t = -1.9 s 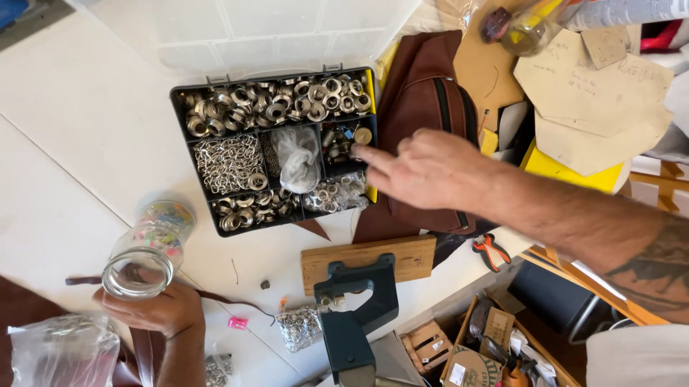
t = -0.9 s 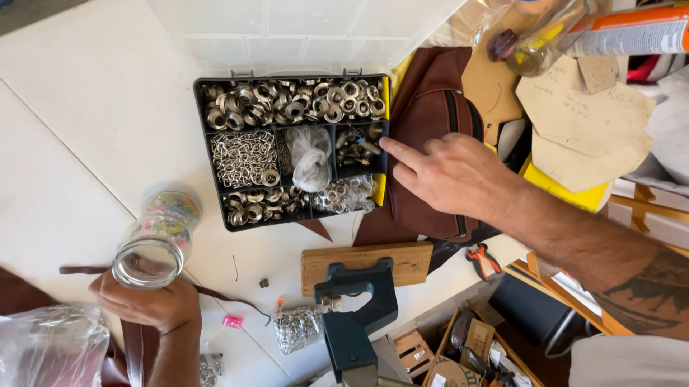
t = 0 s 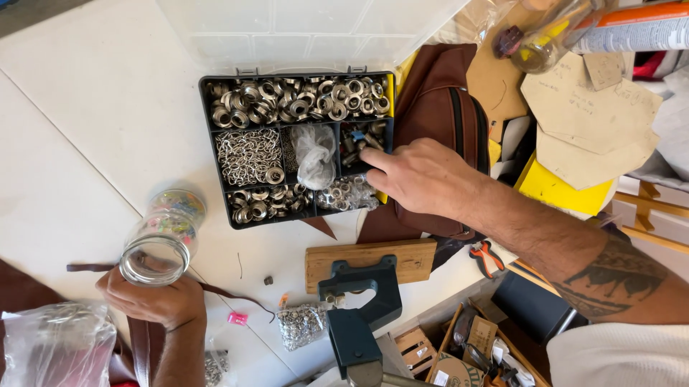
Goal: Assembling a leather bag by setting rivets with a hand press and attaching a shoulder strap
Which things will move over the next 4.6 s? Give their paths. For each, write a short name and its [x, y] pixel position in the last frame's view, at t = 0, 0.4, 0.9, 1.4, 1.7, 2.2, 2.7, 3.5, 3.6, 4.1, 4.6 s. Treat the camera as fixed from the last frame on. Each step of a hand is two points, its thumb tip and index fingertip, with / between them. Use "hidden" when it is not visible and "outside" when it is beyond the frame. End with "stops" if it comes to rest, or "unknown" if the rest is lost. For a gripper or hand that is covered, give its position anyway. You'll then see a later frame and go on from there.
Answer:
brown leather bag with strap tab: [145, 348] [147, 349] [145, 351] [144, 351] [145, 356] [138, 384] [137, 375] [130, 368] stops
left hand: [142, 259]/[130, 267] [151, 262]/[132, 266] [145, 260]/[130, 267] [141, 259]/[129, 266] [146, 266]/[130, 267] [137, 273]/[129, 272] [145, 267]/[130, 263] [136, 271]/[127, 266] stops
right hand: [375, 180]/[385, 175] [371, 171]/[379, 163] [374, 161]/[352, 133] [387, 185]/[397, 191] [429, 188]/[422, 192] outside [411, 236]/[395, 216] [416, 171]/[363, 143] [412, 165]/[367, 142] [400, 163]/[371, 145] [393, 157]/[373, 145]

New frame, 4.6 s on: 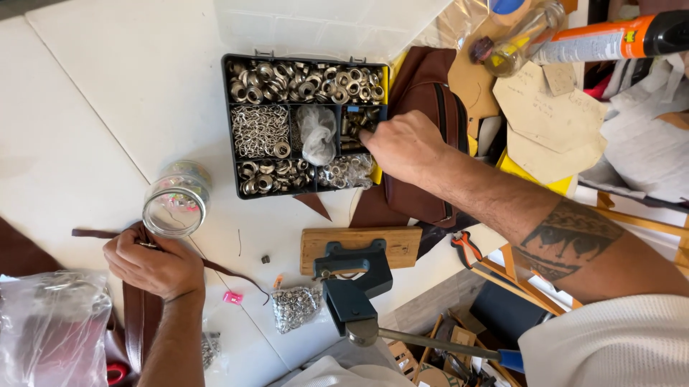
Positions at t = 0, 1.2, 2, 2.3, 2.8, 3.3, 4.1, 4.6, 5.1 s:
right hand: [388, 143]/[369, 133] [390, 162]/[364, 132] [373, 135]/[377, 142] [367, 127]/[364, 131] [386, 147]/[380, 145] [380, 138]/[360, 128] [394, 152]/[373, 131] [392, 154]/[374, 130] [380, 163]/[357, 135]

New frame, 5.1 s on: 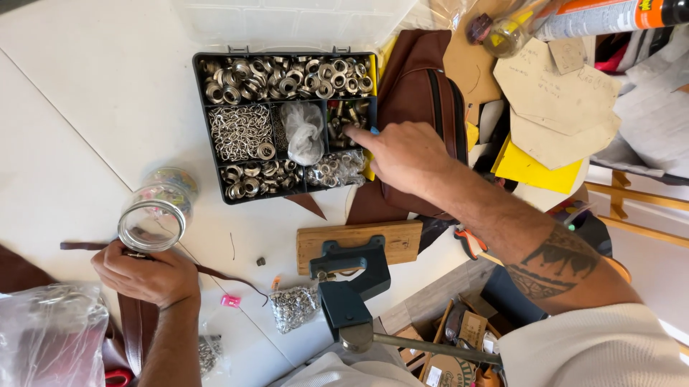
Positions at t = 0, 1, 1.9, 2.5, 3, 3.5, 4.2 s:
brown leather bag with strap tab: [136, 333] [133, 334] [134, 331] [134, 330] [130, 334] [125, 339] [126, 346]
right hand: [373, 158]/[348, 130] [386, 138]/[373, 103] [382, 166]/[348, 132] [375, 110]/[365, 110] [380, 117]/[372, 128] [364, 127]/[362, 128] [365, 121]/[363, 122]

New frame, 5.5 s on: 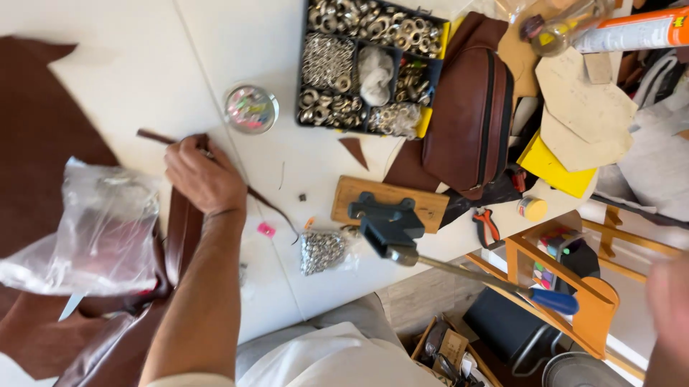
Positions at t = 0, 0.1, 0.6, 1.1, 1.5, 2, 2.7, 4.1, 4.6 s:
brown leather bag with strap tab: [156, 306] [143, 323] [125, 363] [118, 356] [120, 360] [135, 333] [146, 316] [140, 322] [140, 319]
right hand: [642, 277]/[646, 267] [617, 352]/[617, 346] [387, 224]/[381, 229] [371, 218]/[384, 228] [373, 213]/[369, 216] [362, 210]/[367, 209] [362, 217]/[363, 217] [361, 209]/[374, 202] [362, 207]/[363, 213]

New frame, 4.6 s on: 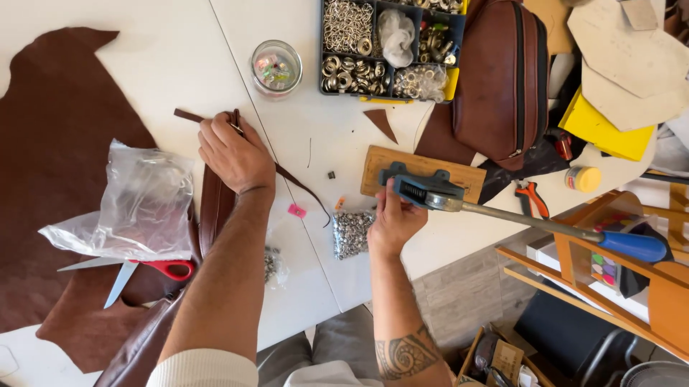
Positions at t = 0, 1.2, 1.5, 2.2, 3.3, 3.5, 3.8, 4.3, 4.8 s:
brown leather bag with strap tab: [174, 301] [171, 303] [170, 301] [170, 303] [166, 298] [162, 298] [167, 299] [167, 304] [152, 322]
small metal press die: hidden hidden hidden hidden hidden hidden [349, 261] [346, 253] [332, 189]
right hand: [393, 181]/[394, 187] [398, 174]/[400, 171] [392, 173]/[397, 170] [395, 169]/[399, 173] [394, 167]/[404, 169] [389, 181]/[393, 177] [359, 251]/[354, 242] [369, 239]/[356, 225] [337, 189]/[333, 177]

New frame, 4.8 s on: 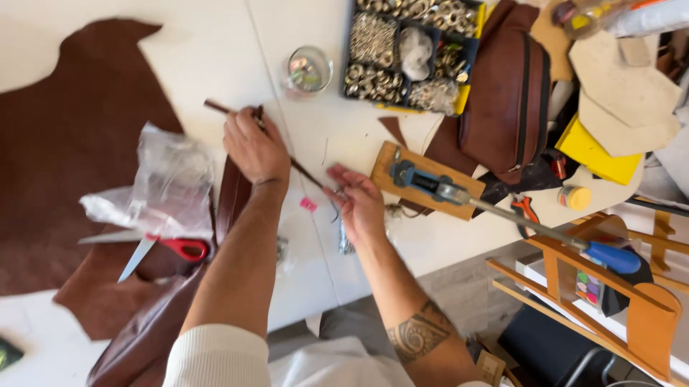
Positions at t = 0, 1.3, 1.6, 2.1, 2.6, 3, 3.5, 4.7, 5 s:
brown leather bag with strap tab: [167, 301] outside [168, 379] [194, 359] [195, 356] [210, 341] [194, 362] outside outside
hand press with blue handle on wooden base: [428, 184] [439, 203] [439, 199] [439, 198] [440, 201] [437, 195] [442, 202] stops
left hand: [259, 117]/[251, 115] [229, 318]/[222, 308] [212, 331]/[208, 320] [207, 333]/[200, 322] [207, 335]/[201, 328] [207, 327]/[198, 318] [209, 338]/[205, 331] [219, 343]/[215, 336] [222, 341]/[217, 333]
right hand: [345, 192]/[343, 180] [396, 183]/[400, 178] [396, 179]/[401, 170] [394, 174]/[401, 173] [396, 176]/[401, 170] [395, 172]/[400, 169] [398, 173]/[399, 171] [402, 183]/[406, 192] [396, 180]/[396, 190]

